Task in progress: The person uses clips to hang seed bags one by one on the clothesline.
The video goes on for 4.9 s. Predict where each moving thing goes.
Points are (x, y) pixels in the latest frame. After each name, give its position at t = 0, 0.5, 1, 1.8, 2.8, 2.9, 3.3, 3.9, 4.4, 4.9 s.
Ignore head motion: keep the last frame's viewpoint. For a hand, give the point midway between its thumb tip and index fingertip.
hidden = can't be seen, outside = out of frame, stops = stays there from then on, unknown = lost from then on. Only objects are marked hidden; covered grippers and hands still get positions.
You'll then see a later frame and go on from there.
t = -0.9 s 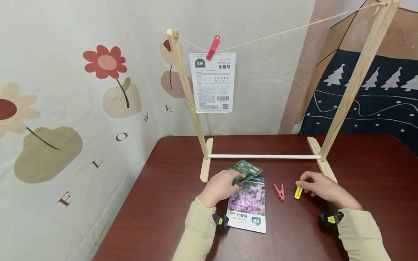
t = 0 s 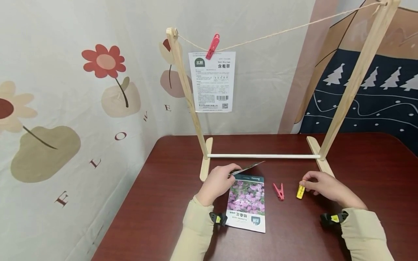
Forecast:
green seed packet with white back: (244, 170) (240, 163) (239, 160) (240, 159) (239, 154) (240, 154) (238, 150) (230, 147) (229, 142) (228, 139)
left hand: (232, 173) (228, 167) (224, 162) (224, 161) (220, 159) (221, 159) (219, 157) (213, 153) stops

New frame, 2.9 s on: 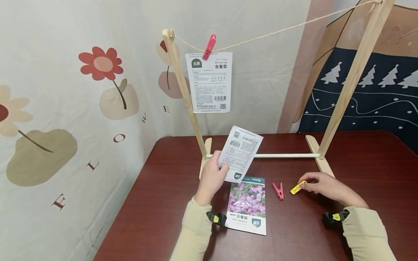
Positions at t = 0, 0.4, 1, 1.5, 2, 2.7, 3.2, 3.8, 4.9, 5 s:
green seed packet with white back: (239, 154) (236, 150) (229, 147) (227, 142) (227, 139) (227, 138) (229, 138) (231, 138) (235, 141) (235, 141)
yellow clothespin: (298, 188) (298, 188) (298, 187) (298, 187) (299, 188) (299, 187) (297, 186) (297, 183) (301, 178) (301, 178)
left hand: (220, 160) (217, 158) (211, 154) (212, 152) (210, 152) stops
right hand: (294, 185) (295, 188) (296, 186) (295, 186) (295, 186) (296, 187) (296, 187) (297, 184) (301, 178) (301, 178)

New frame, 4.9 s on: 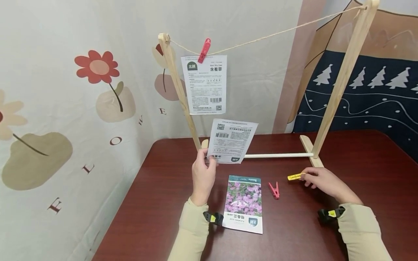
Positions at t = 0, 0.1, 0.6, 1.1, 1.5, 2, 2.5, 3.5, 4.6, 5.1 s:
green seed packet with white back: (231, 142) (231, 142) (230, 139) (230, 139) (229, 138) (231, 138) (232, 138) (228, 137) (222, 136) (217, 134)
yellow clothespin: (296, 177) (296, 177) (297, 172) (298, 167) (298, 165) (297, 164) (297, 164) (305, 156) (308, 146) (306, 139)
left hand: (206, 155) (206, 155) (205, 154) (205, 154) (205, 153) (207, 153) (207, 153) (205, 152) (199, 151) (193, 150)
right hand: (296, 176) (296, 177) (297, 173) (297, 169) (298, 167) (298, 166) (298, 165) (306, 160) (310, 151) (308, 144)

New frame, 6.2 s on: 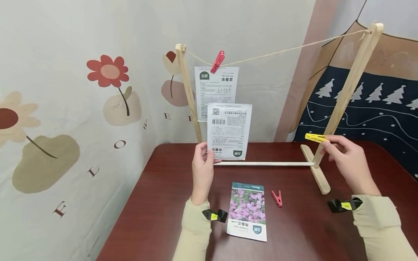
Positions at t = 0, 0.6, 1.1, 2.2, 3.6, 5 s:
green seed packet with white back: (229, 132) (233, 125) (240, 124) (249, 114) (259, 104) (258, 98)
yellow clothespin: (316, 138) (319, 130) (322, 122) (323, 98) (313, 77) (289, 62)
left hand: (206, 147) (212, 141) (216, 140) (223, 130) (235, 125) (235, 122)
right hand: (319, 142) (323, 133) (325, 125) (326, 101) (318, 78) (292, 58)

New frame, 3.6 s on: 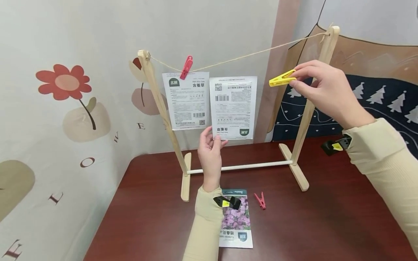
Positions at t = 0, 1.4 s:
yellow clothespin: (282, 79) (257, 65)
right hand: (287, 80) (260, 61)

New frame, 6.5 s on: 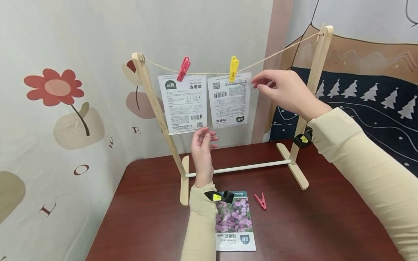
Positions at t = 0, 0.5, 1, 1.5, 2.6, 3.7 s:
left hand: (203, 131) (205, 130) (198, 130) (207, 136) (219, 154) (218, 180)
right hand: (251, 83) (254, 104) (249, 128) (252, 149) (260, 174) (262, 178)

